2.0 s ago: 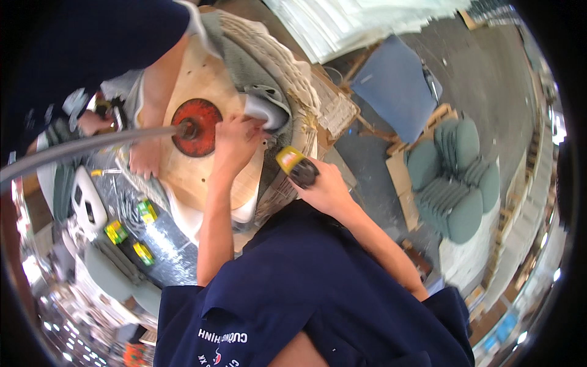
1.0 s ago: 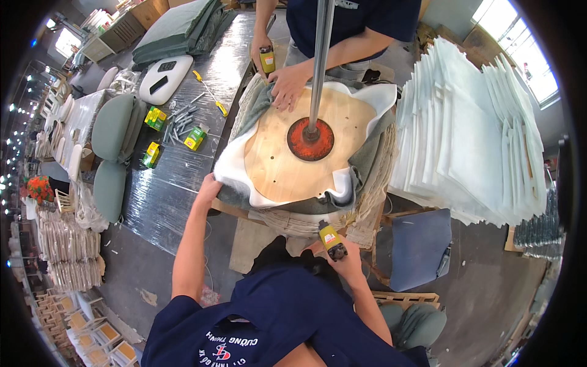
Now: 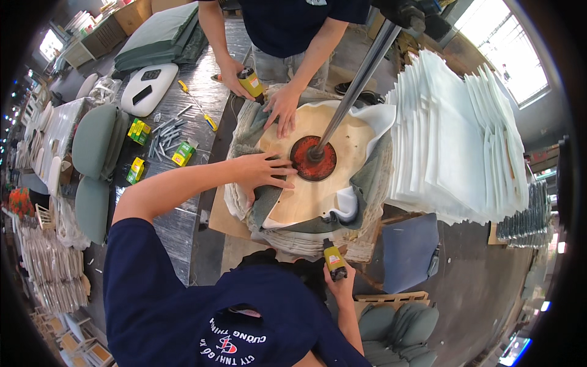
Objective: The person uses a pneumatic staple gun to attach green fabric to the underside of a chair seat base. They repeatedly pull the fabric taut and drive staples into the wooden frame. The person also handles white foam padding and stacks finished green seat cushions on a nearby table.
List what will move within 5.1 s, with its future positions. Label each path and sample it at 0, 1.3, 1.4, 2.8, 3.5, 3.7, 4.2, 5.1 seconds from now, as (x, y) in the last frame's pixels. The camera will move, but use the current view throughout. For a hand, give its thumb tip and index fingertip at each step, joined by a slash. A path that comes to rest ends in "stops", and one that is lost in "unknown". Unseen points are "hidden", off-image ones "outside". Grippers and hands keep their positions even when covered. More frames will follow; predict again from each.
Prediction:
yellow pneumatic staple gun: (334, 260) (352, 254) (357, 249) (324, 258) (331, 245) (338, 240) (360, 249) (360, 221)
left hand: (248, 203)/(292, 188) (252, 227)/(251, 220) (260, 235)/(259, 228) (337, 224)/(345, 214) (318, 219)/(309, 216) (320, 220)/(311, 219) (347, 215)/(337, 207) (343, 212)/(337, 213)
right hand: (325, 267)/(332, 257) (339, 263)/(354, 250) (346, 259)/(363, 244) (316, 265)/(331, 259) (330, 255)/(342, 248) (339, 253)/(350, 243) (356, 260)/(364, 245) (366, 231)/(368, 220)

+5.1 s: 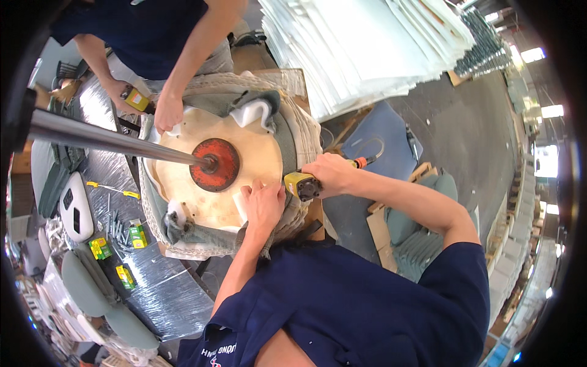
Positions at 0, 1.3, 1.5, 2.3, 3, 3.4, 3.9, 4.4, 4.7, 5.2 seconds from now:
yellow pneumatic staple gun: (303, 185) (304, 135) (303, 140) (300, 200) (267, 239) (264, 251) (260, 239) (278, 251) (279, 244) (275, 232)
wooden chair seat with green fabric and foam: (218, 166) (220, 165) (219, 165) (220, 168) (230, 167) (230, 163) (225, 168) (220, 175) (218, 166) (222, 163)
left hand: (282, 189)/(277, 193) (289, 180)/(285, 157) (288, 187)/(282, 163) (265, 230)/(257, 225) (243, 174)/(243, 186) (265, 165)/(257, 182) (278, 164)/(267, 177) (244, 221)/(232, 198) (253, 217)/(242, 207) (254, 200)/(258, 196)
right hand: (315, 190)/(310, 179) (307, 153)/(300, 139) (307, 159)/(300, 144) (305, 211)/(307, 196) (262, 252)/(276, 239) (254, 256)/(268, 244) (254, 251)/(262, 246) (272, 258)/(278, 249) (272, 254)/(280, 246) (258, 236)/(261, 237)

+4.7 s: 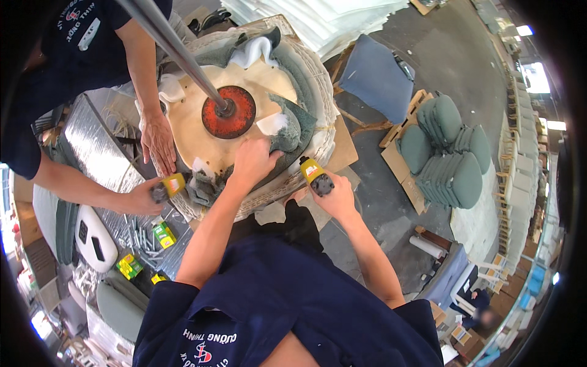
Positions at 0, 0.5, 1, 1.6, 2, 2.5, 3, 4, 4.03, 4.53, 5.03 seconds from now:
yellow pneumatic staple gun: (316, 176) (308, 162) (298, 164) (315, 172) (314, 148) (308, 160) (300, 171) (270, 200) (269, 197) (268, 202) (353, 202)
left hand: (281, 157)/(266, 151) (276, 140)/(279, 136) (289, 138)/(280, 128) (265, 208)/(279, 182) (279, 203)/(286, 175) (275, 202)/(279, 170) (270, 215)/(278, 182) (234, 216)/(241, 190) (233, 216)/(240, 190) (232, 223)/(235, 195) (250, 207)/(220, 178)
right hand: (312, 188)/(317, 178) (292, 172)/(296, 174) (284, 167)/(289, 176) (309, 183)/(318, 179) (305, 164)/(312, 152) (295, 174)/(304, 167) (287, 184)/(296, 178) (257, 211)/(272, 204) (255, 210)/(271, 203) (259, 211)/(273, 208) (346, 209)/(356, 203)

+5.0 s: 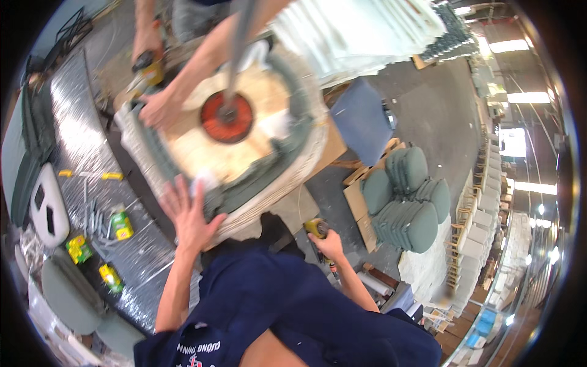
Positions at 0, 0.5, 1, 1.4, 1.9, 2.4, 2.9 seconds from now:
yellow pneumatic staple gun: (317, 229) (380, 126) (373, 127) stops
left hand: (222, 217)/(199, 182) (207, 214)/(182, 177) (201, 208)/(187, 178) (206, 204)/(191, 183) (208, 205)/(194, 192) (205, 205)/(192, 193) (200, 203)/(187, 191)
right hand: (310, 235)/(319, 230) (370, 131)/(375, 131) (308, 125)/(313, 111) (307, 121)/(319, 104) (307, 117)/(319, 101) (303, 120)/(317, 103) (303, 127)/(319, 110)

